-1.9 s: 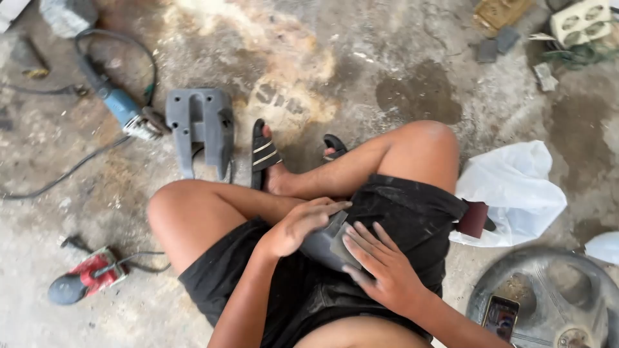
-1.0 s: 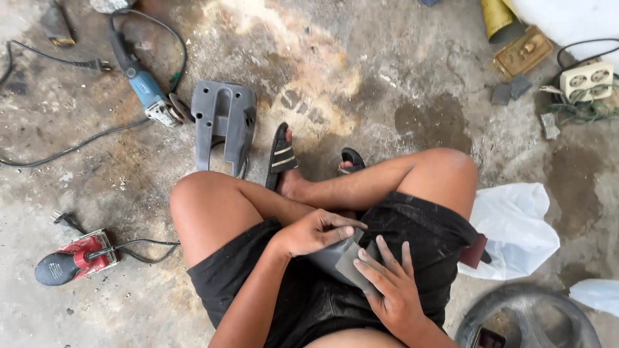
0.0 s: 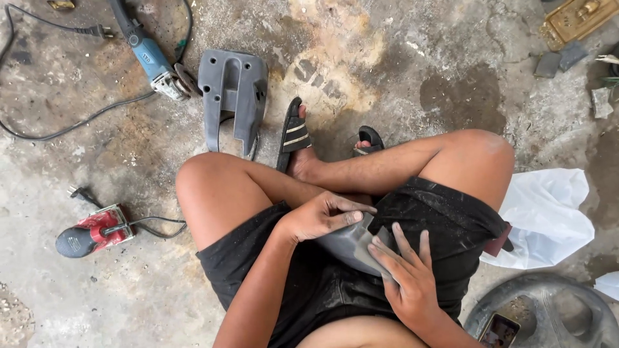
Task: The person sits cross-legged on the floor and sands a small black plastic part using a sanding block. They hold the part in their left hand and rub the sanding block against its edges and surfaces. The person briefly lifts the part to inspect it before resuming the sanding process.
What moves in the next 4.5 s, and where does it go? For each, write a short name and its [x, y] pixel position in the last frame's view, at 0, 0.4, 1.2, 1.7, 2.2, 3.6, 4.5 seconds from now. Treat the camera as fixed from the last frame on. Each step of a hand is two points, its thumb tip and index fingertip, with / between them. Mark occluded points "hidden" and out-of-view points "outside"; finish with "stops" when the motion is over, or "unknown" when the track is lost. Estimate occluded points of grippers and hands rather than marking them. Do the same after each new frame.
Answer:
small dark gray plastic trim part: [348, 243] [353, 242] [358, 256] [357, 255] [363, 254] [356, 256] [381, 263]
gray sanding block: [383, 249] [391, 253] [391, 263] [387, 253] [383, 265] [392, 260] [408, 251]
left hand: [360, 218]/[374, 214] [356, 213]/[369, 206] [352, 233]/[362, 231] [347, 239]/[355, 233] [349, 243]/[357, 239] [351, 222]/[362, 225] [382, 228]/[386, 232]
right hand: [385, 264]/[370, 248] [404, 268]/[392, 247] [382, 276]/[373, 269] [387, 258]/[377, 259] [382, 272]/[374, 269] [394, 271]/[379, 264] [410, 267]/[395, 257]

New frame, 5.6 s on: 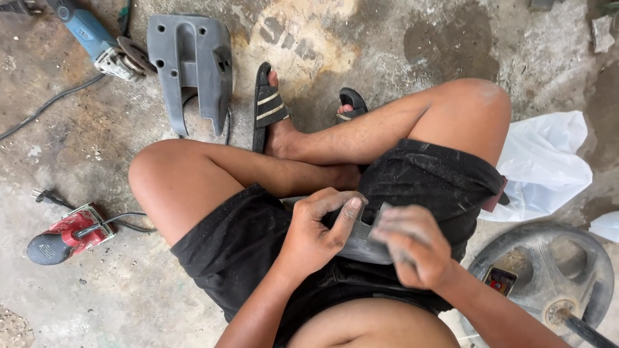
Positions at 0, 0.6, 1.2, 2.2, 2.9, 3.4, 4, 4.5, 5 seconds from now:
small dark gray plastic trim part: [360, 242] [354, 237] [354, 240] [359, 243] [352, 240] [349, 243] [319, 152] [317, 137] [273, 108]
gray sanding block: [387, 224] [378, 239] [377, 241] [393, 242] [382, 249] [381, 241] [424, 178] [352, 155] [277, 98]
left hand: [357, 201]/[365, 204] [354, 201]/[361, 205] [353, 205]/[361, 207] [373, 195]/[378, 199] [367, 199]/[366, 200] [382, 199]/[381, 206] [280, 140]/[291, 159] [304, 159]/[301, 184] [247, 106]/[262, 137]
right hand: [394, 241]/[377, 233] [387, 261]/[369, 248] [385, 268]/[364, 256] [405, 266]/[383, 248] [391, 268]/[377, 252] [392, 262]/[376, 250] [422, 185]/[417, 165] [350, 172]/[340, 147] [282, 121]/[259, 99]

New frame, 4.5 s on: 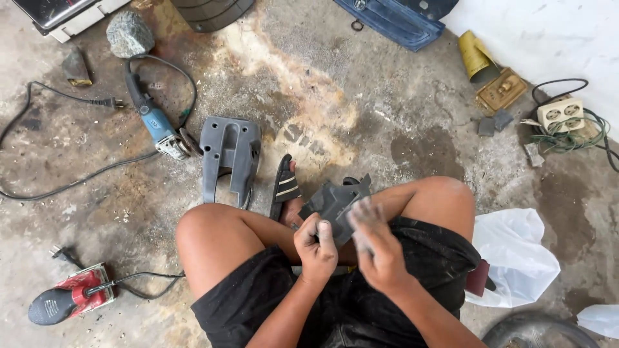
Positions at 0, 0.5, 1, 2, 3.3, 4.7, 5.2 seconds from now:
small dark gray plastic trim part: [334, 206] [298, 185] [303, 183] [458, 258] outside outside [318, 1]
gray sanding block: [360, 220] [304, 177] [310, 180] outside outside [329, 65] [348, 32]
left hand: [324, 221]/[318, 243] [278, 182]/[286, 206] [288, 184]/[293, 204] [351, 160]/[345, 253] [356, 7]/[280, 6] [276, 30]/[271, 75] [302, 47]/[270, 76]
right hand: [358, 235]/[352, 214] [305, 193]/[291, 176] [310, 190]/[296, 176] outside/[585, 150] outside [369, 7]/[358, 30] unknown

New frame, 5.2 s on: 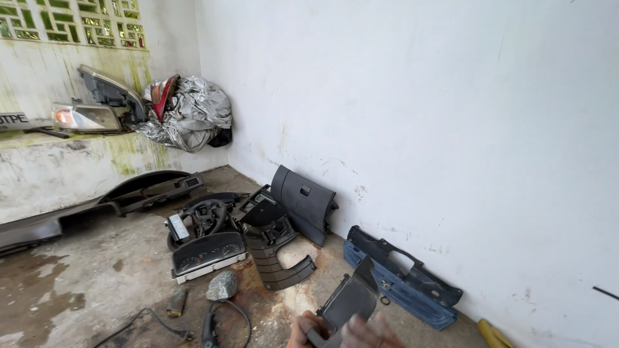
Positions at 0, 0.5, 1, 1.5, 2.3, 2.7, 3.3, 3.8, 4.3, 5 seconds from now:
small dark gray plastic trim part: [348, 304] [346, 308] [356, 318] [355, 311] [355, 346] [351, 340] [343, 336] outside outside outside
gray sanding block: [366, 317] [378, 296] [425, 310] [382, 305] [411, 302] [406, 309] [366, 327] outside outside outside
left hand: [339, 325]/[320, 338] [357, 334]/[319, 343] [367, 342]/[325, 339] [367, 336]/[335, 336] [320, 303]/[319, 328] [308, 301]/[319, 330] [316, 295]/[313, 328] outside outside outside

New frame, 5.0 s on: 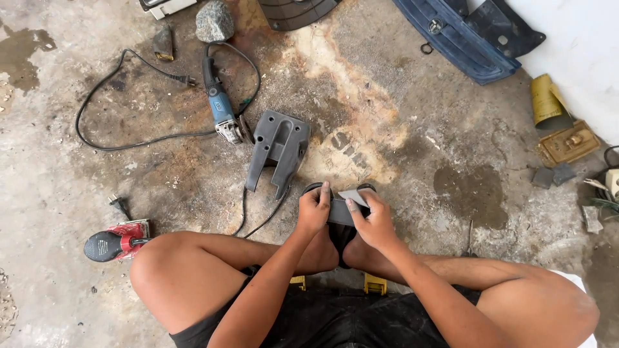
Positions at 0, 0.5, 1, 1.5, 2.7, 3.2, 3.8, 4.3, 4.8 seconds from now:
small dark gray plastic trim part: [341, 212] [346, 213] [346, 206] [352, 204] [351, 208] [351, 204] [352, 201] [350, 198] [356, 194]
gray sanding block: [353, 198] [364, 197] [370, 211] [361, 212] [363, 208] [366, 205] [399, 197] [382, 203] [386, 202]
left hand: [322, 180]/[325, 206] [323, 185]/[326, 210] [319, 193]/[329, 203] [334, 195]/[339, 218] [332, 195]/[340, 210] [333, 195]/[341, 210] [323, 183]/[329, 210] [324, 179]/[328, 206] [334, 183]/[344, 205]
right hand: [348, 196]/[349, 194] [361, 200]/[357, 191] [371, 217]/[363, 203] [356, 219]/[350, 202] [351, 208]/[351, 202] [361, 206]/[362, 200] [399, 197]/[401, 196] [383, 202]/[386, 198] [383, 205]/[389, 201]

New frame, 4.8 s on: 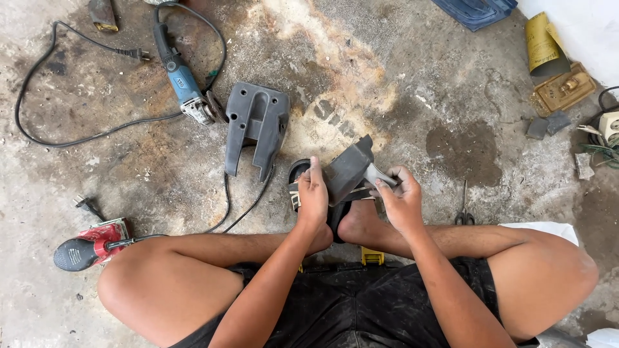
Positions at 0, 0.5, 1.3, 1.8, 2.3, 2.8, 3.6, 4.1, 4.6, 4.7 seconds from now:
small dark gray plastic trim part: [346, 170] [337, 168] [343, 171] [342, 163] [340, 159] stops
gray sanding block: [379, 177] [374, 175] [361, 179] [360, 187] [357, 179] [351, 170] [352, 163] [357, 176] [352, 177] [352, 164]
left hand: [321, 161]/[333, 183] [329, 167]/[328, 186] [350, 205]/[329, 157] [346, 194]/[328, 152] stops
right hand: [376, 180]/[382, 175] [373, 180]/[378, 177] [365, 192]/[350, 170] [359, 209]/[347, 179] [361, 201]/[347, 169] [358, 187]/[344, 165] [359, 195]/[346, 166] [359, 196]/[349, 169] [355, 193]/[346, 169] [357, 187]/[346, 165]

